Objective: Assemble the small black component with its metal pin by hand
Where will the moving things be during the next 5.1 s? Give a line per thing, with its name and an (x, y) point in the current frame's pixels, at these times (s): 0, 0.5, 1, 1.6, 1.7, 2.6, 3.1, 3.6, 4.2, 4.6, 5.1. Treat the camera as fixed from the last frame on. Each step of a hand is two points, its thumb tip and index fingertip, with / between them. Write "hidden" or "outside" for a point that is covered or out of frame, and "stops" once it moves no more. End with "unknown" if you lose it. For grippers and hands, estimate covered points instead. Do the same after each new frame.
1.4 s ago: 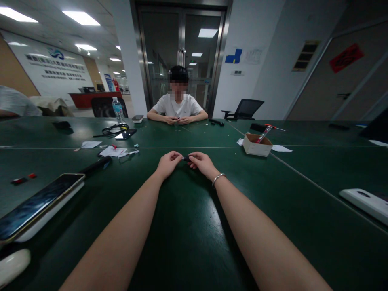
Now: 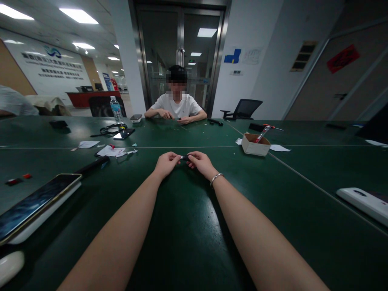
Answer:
left hand: (181, 157)/(180, 159) (179, 155)/(179, 161) (180, 153)/(178, 165) (178, 152)/(176, 166) (178, 152)/(175, 165) (178, 152)/(175, 164) (179, 153)/(177, 161) (182, 158)/(179, 158) (181, 156)/(179, 154) stops

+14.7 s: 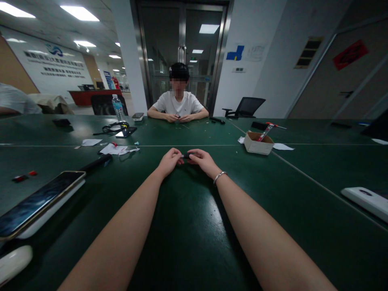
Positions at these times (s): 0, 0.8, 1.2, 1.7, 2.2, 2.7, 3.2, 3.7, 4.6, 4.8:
left hand: (181, 154)/(181, 155) (184, 153)/(181, 156) (185, 156)/(182, 155) (178, 150)/(179, 161) (180, 151)/(180, 163) (176, 151)/(179, 161) (181, 152)/(180, 160) (183, 158)/(182, 153) stops

